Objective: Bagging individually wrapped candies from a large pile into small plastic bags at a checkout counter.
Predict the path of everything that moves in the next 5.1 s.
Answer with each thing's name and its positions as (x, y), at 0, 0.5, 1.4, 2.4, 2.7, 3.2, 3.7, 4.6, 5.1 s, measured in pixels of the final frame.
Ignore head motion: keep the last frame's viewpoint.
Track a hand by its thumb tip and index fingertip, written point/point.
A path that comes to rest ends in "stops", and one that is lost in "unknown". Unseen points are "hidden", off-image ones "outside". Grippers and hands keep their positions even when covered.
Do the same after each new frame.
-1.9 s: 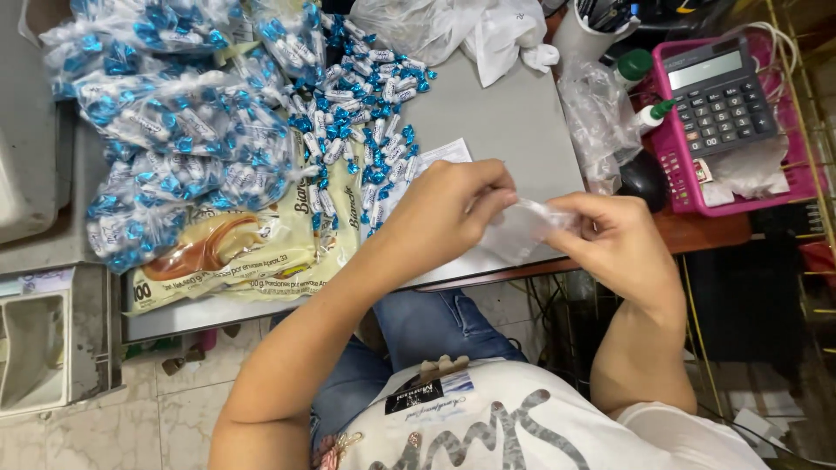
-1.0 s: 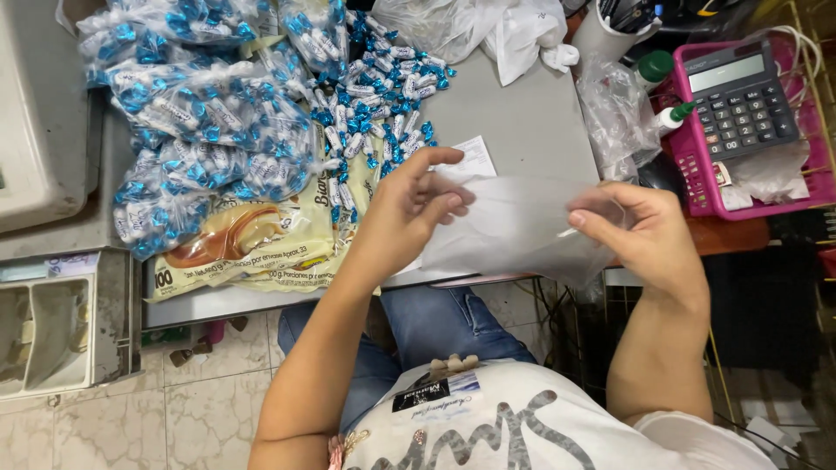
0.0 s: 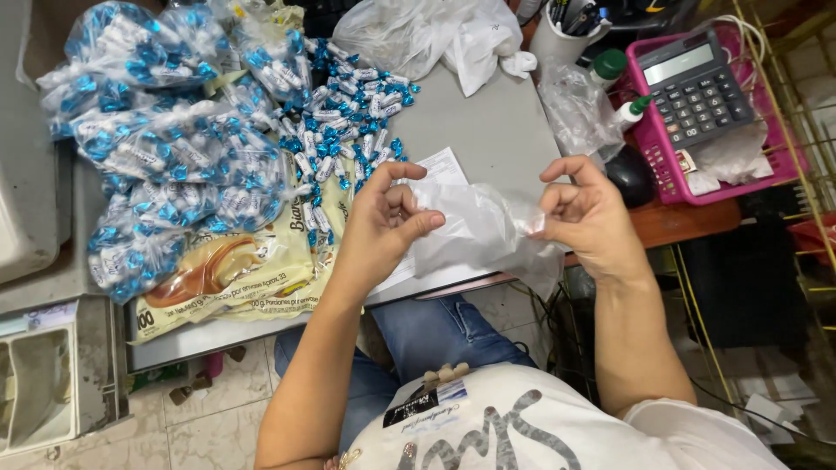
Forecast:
small clear plastic bag: (481, 228) (482, 230) (176, 1) (355, 76) (363, 67) outside outside outside (355, 54)
handful of blue-and-white candies: hidden hidden hidden hidden hidden hidden hidden (334, 30) outside
left hand: (445, 218)/(421, 175) (522, 247)/(488, 243) (49, 41)/(131, 63) (326, 21)/(355, 4) (353, 17)/outside outside outside outside (343, 54)/outside
right hand: (522, 233)/(546, 177) (487, 253)/(503, 214) (310, 95)/(305, 64) outside outside outside (331, 73)/(333, 59) (360, 31)/(359, 34) outside

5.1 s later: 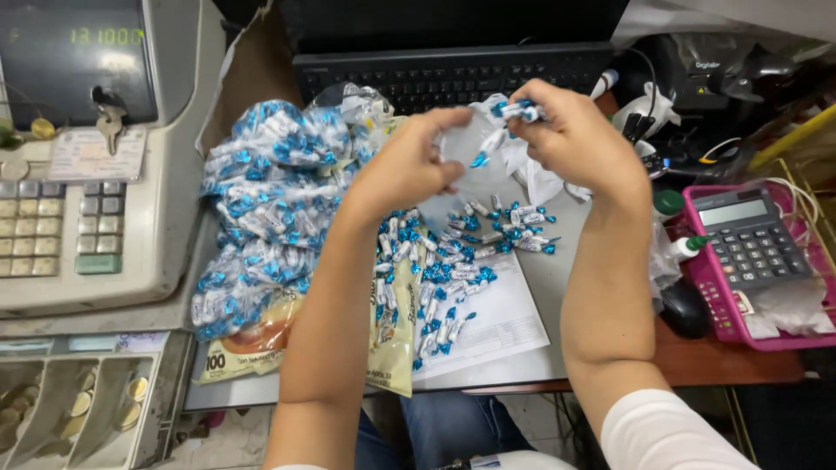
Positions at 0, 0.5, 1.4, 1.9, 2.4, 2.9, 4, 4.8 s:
small clear plastic bag: (464, 170) (478, 168) (488, 172) (496, 170) (481, 164) (444, 179) (462, 178) (479, 172)
handful of blue-and-white candies: (507, 120) (506, 132) (533, 124) (553, 94) hidden hidden hidden hidden
handful of blue-and-white candies: (525, 227) (525, 227) (525, 227) (525, 227) (525, 227) (510, 211) (522, 99) (520, 132)
left hand: (455, 169)/(469, 110) (481, 167)/(476, 109) (483, 172)/(484, 110) (494, 172)/(501, 120) (471, 164)/(474, 106) (455, 146)/(450, 169) (489, 167)/(489, 107) (492, 159)/(498, 101)
right hand: (514, 124)/(514, 117) (506, 145)/(493, 123) (505, 139)/(497, 115) (520, 96)/(507, 39) (552, 118)/(551, 105) (514, 225)/(506, 208) (512, 88)/(492, 75) (557, 133)/(485, 102)

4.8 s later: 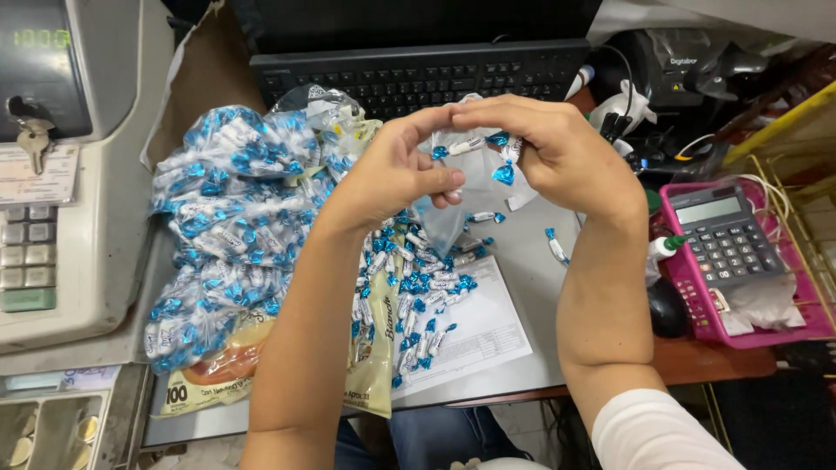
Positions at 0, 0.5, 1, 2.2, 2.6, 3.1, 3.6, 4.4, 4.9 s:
small clear plastic bag: (455, 189) (465, 194) (473, 200) (430, 179) (422, 175) (433, 202) (403, 188) (439, 202) (400, 181)
handful of blue-and-white candies: hidden hidden hidden hidden (491, 180) (474, 163) hidden hidden hidden
handful of blue-and-white candies: hidden hidden hidden hidden hidden (442, 263) (454, 256) (451, 144) hidden
left hand: (467, 177)/(472, 113) (467, 184)/(471, 114) (473, 192)/(481, 126) (434, 161)/(433, 110) (427, 152)/(422, 101) (459, 178)/(463, 117) (415, 145)/(417, 159) (461, 169)/(457, 108) (412, 140)/(410, 137)
right hand: (535, 149)/(457, 118) (543, 131)/(491, 126) (531, 133)/(465, 84) (478, 222)/(483, 206) (499, 176)/(492, 175) (457, 177)/(445, 122) (465, 264)/(460, 236) (476, 139)/(471, 130) (447, 227)/(460, 199)

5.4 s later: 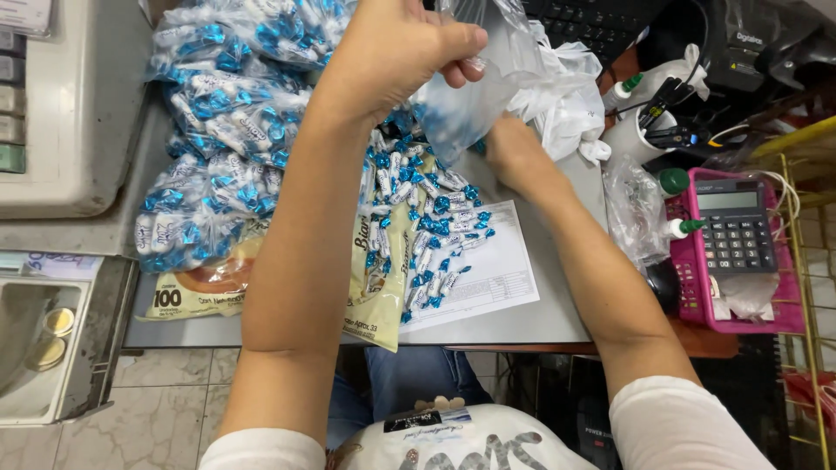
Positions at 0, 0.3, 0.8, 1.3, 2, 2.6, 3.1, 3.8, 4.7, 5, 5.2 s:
small clear plastic bag: (468, 94) (476, 102) (487, 129) (483, 98) (439, 72) (490, 127) (509, 132) outside outside outside (553, 76)
handful of blue-and-white candies: (481, 146) (594, 39) (552, 55) hidden hidden hidden hidden hidden hidden hidden hidden
handful of blue-and-white candies: hidden hidden hidden hidden (455, 124) (524, 56) hidden hidden hidden hidden hidden
left hand: (479, 40)/outside (495, 59)/outside (518, 89)/(538, 21) (489, 47)/(480, 65) (444, 4)/outside (513, 82)/(528, 2) (525, 51)/(540, 22) outside outside (512, 42)/(515, 51) (534, 33)/(559, 40)
right hand: (488, 137)/(478, 127) (588, 58)/(582, 54) (546, 77)/(545, 82) (549, 78)/(557, 68) (477, 141)/(472, 123) (527, 82)/(533, 53) (513, 80)/(552, 71) (539, 48)/(531, 94) (563, 39)/(548, 44) (570, 42)/(556, 49) (598, 32)/(576, 35)

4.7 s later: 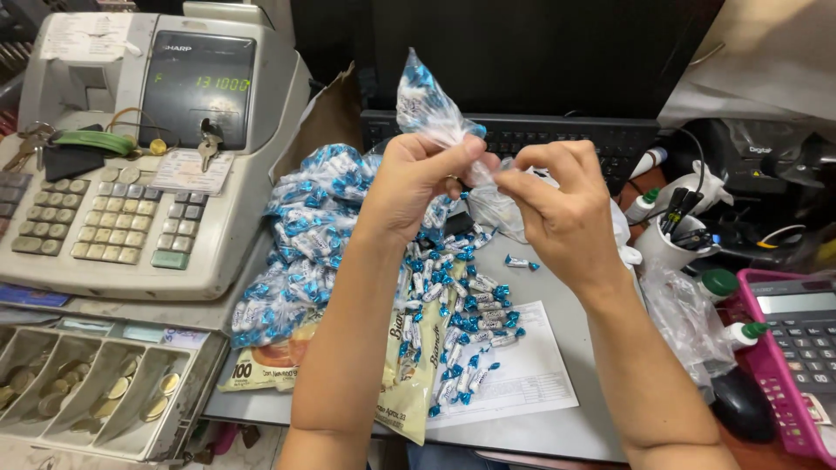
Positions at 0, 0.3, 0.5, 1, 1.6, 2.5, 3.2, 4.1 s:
small clear plastic bag: (434, 111) (484, 116) (504, 199) (525, 210) (518, 203) (500, 214) (393, 115) (354, 159)
left hand: (480, 142)/(485, 144) (482, 181)/(482, 186) (486, 175)/(504, 178) (504, 168)/(542, 160) (493, 171)/(491, 171) (522, 184)/(510, 164) (390, 131)/(398, 125) (421, 212)/(418, 209)
right hand: (504, 177)/(496, 180) (498, 179)/(493, 183) (515, 171)/(505, 174) (524, 160)/(528, 157) (506, 184)/(540, 157) (517, 168)/(516, 179) (557, 158)/(558, 174) (478, 211)/(447, 199)

